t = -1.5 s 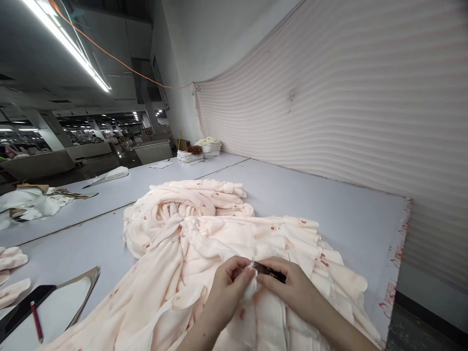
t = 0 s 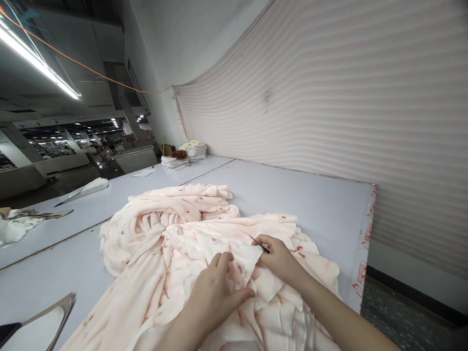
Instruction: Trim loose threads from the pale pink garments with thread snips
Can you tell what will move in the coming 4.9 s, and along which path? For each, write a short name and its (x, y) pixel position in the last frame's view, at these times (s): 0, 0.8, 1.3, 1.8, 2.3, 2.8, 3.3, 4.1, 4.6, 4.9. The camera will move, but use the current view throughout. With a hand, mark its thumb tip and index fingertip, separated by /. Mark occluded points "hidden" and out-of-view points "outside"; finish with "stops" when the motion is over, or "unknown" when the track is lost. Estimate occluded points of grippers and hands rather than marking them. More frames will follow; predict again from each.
black thread snips: (262, 246) (274, 276) (267, 290) (276, 297) (267, 294) (256, 296) (281, 270) (286, 280) (276, 280) (262, 337)
bundle of pale pink garments: (208, 263) (209, 278) (206, 281) (206, 284) (207, 285) (206, 289) (203, 290) (207, 292) (199, 305) (199, 309)
left hand: (246, 289)/(238, 266) (247, 280)/(251, 285) (242, 290)/(247, 295) (240, 298)/(250, 285) (240, 290)/(248, 289) (243, 294)/(247, 292) (156, 241)/(172, 245) (203, 280)/(191, 299) (218, 328)/(225, 327) (217, 330)/(229, 328)
right hand: (261, 256)/(252, 252) (257, 268)/(257, 276) (258, 290)/(251, 280) (263, 296)/(256, 291) (256, 294)/(250, 282) (256, 300)/(248, 285) (272, 267)/(272, 271) (273, 283)/(277, 263) (267, 284)/(267, 280) (259, 343)/(246, 329)

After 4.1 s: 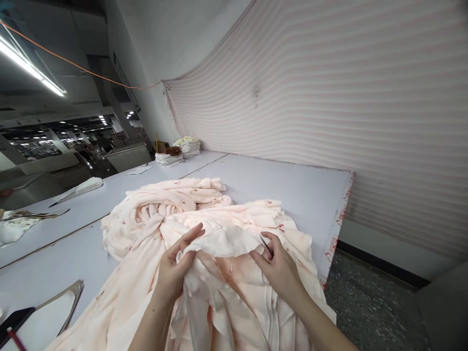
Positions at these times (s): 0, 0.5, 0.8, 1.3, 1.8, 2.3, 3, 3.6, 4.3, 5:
black thread snips: (266, 248) (256, 246) (242, 282) (245, 274) (225, 267) (228, 276) (274, 260) (299, 271) (268, 278) (258, 290)
bundle of pale pink garments: (201, 258) (194, 268) (195, 271) (193, 270) (191, 272) (188, 272) (188, 293) (206, 265) (199, 273) (194, 279)
left hand: (197, 248)/(188, 263) (210, 283)/(215, 282) (209, 284)/(218, 282) (214, 276)/(218, 275) (211, 279)/(215, 275) (208, 276)/(211, 276) (75, 286)/(83, 288) (241, 265)/(246, 269) (230, 292)/(236, 290) (228, 291)/(235, 290)
right hand: (255, 250)/(260, 236) (249, 249)/(249, 247) (240, 285)/(230, 279) (233, 278)/(230, 270) (217, 264)/(218, 272) (219, 279)/(215, 277) (266, 259)/(266, 260) (283, 267)/(281, 255) (262, 283)/(257, 274) (258, 297)/(250, 281)

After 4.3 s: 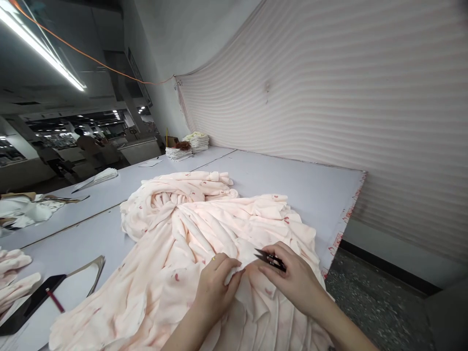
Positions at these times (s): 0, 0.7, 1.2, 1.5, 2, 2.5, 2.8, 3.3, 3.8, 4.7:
black thread snips: (271, 259) (261, 266) (259, 270) (252, 269) (245, 268) (252, 266) (243, 269) (246, 268) (288, 255) (285, 263)
bundle of pale pink garments: (208, 251) (204, 255) (202, 258) (201, 258) (196, 265) (199, 262) (200, 258) (203, 253) (211, 256) (220, 246)
left hand: (235, 268)/(241, 267) (234, 267)/(240, 267) (235, 268)/(239, 269) (234, 263)/(235, 265) (229, 275)/(233, 266) (224, 271)/(230, 265) (225, 266)/(231, 269) (234, 262)/(239, 267) (145, 284)/(148, 287) (261, 256)/(266, 258)
right hand: (265, 262)/(261, 255) (261, 272)/(254, 259) (258, 272)/(250, 268) (239, 271)/(238, 260) (239, 271)/(235, 266) (238, 276)/(237, 263) (232, 271)/(227, 265) (233, 267)/(229, 267) (280, 252)/(276, 250) (274, 261)/(268, 255)

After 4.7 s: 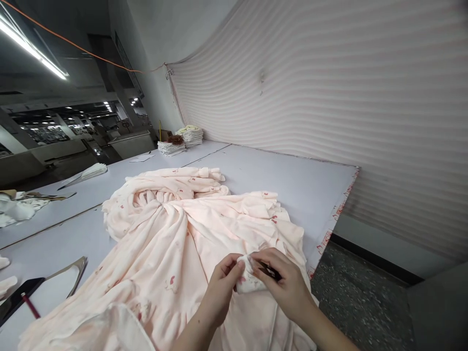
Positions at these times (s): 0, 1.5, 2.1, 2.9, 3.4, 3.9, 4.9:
black thread snips: (268, 270) (284, 247) (268, 238) (260, 241) (264, 244) (281, 236) (284, 263)
bundle of pale pink garments: (200, 252) (201, 246) (201, 241) (201, 240) (201, 241) (198, 245) (202, 259)
left hand: (244, 261)/(249, 263) (214, 234)/(218, 239) (241, 246)/(245, 239) (249, 245)/(250, 245) (243, 243)/(245, 237) (253, 265)/(257, 251) (224, 277)/(215, 283)
right hand: (256, 267)/(251, 261) (272, 245)/(269, 236) (262, 238)/(258, 240) (251, 239)/(252, 244) (255, 242)/(250, 243) (274, 235)/(272, 238) (277, 257)/(274, 263)

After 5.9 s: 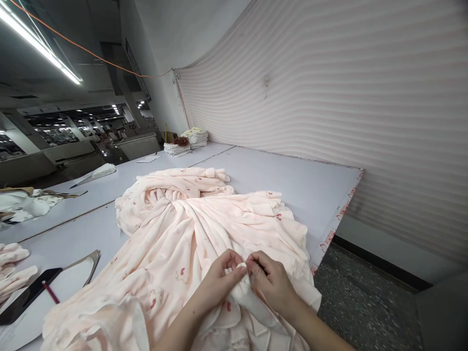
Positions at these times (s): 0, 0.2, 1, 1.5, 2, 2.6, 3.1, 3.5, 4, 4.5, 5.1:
black thread snips: (260, 266) (260, 260) (290, 264) (298, 245) (306, 248) (300, 270) (274, 263) (268, 262) (271, 263) (267, 258) (268, 252)
bundle of pale pink garments: (206, 249) (206, 249) (205, 249) (204, 255) (207, 258) (211, 256) (210, 250) (208, 249) (206, 251) (205, 253) (199, 260)
left hand: (245, 267)/(245, 268) (245, 264)/(248, 269) (212, 245)/(207, 254) (268, 292)/(269, 277) (237, 264)/(241, 267) (258, 268)/(265, 269) (257, 261)/(255, 273) (251, 262)/(258, 267) (246, 257)/(248, 261) (258, 261)/(259, 264) (185, 249)/(180, 254)
right hand: (248, 263)/(248, 271) (251, 257)/(252, 264) (275, 259)/(272, 250) (287, 241)/(288, 255) (293, 244)/(298, 257) (283, 267)/(275, 259) (271, 266)/(262, 254) (259, 259)/(255, 260) (258, 264)/(254, 259) (255, 259)/(250, 256) (264, 251)/(260, 255)

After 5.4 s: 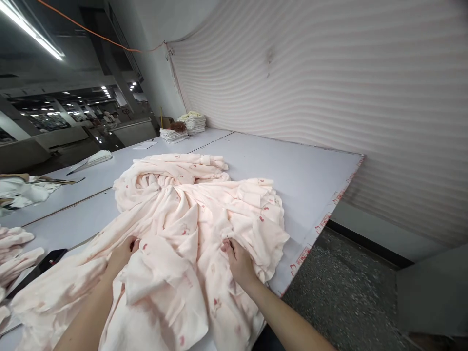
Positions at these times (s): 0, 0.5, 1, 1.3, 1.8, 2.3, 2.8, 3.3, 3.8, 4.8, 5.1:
black thread snips: (232, 247) (268, 263) (271, 251) (260, 259) (268, 256) (265, 256) (272, 262) (285, 238) (301, 238) (285, 235) (277, 246)
bundle of pale pink garments: (186, 239) (185, 246) (188, 241) (188, 239) (188, 238) (188, 236) (188, 238) (191, 236) (191, 231) stops
left hand: (143, 240)/(140, 245) (215, 270)/(222, 260) (238, 256)/(234, 254) (245, 260)/(244, 259) (246, 252)/(246, 253) (251, 254)/(251, 257) (258, 266)/(258, 264) (201, 207)/(203, 207) (260, 234)/(266, 236) (262, 240)/(264, 240) (251, 237)/(254, 240)
right hand: (230, 244)/(225, 245) (262, 260)/(254, 247) (263, 247)/(261, 247) (252, 258)/(247, 259) (258, 256)/(254, 251) (257, 254)/(249, 252) (264, 264)/(256, 262) (277, 242)/(276, 232) (288, 238)/(287, 230) (272, 229)/(267, 238) (269, 245)/(262, 236)

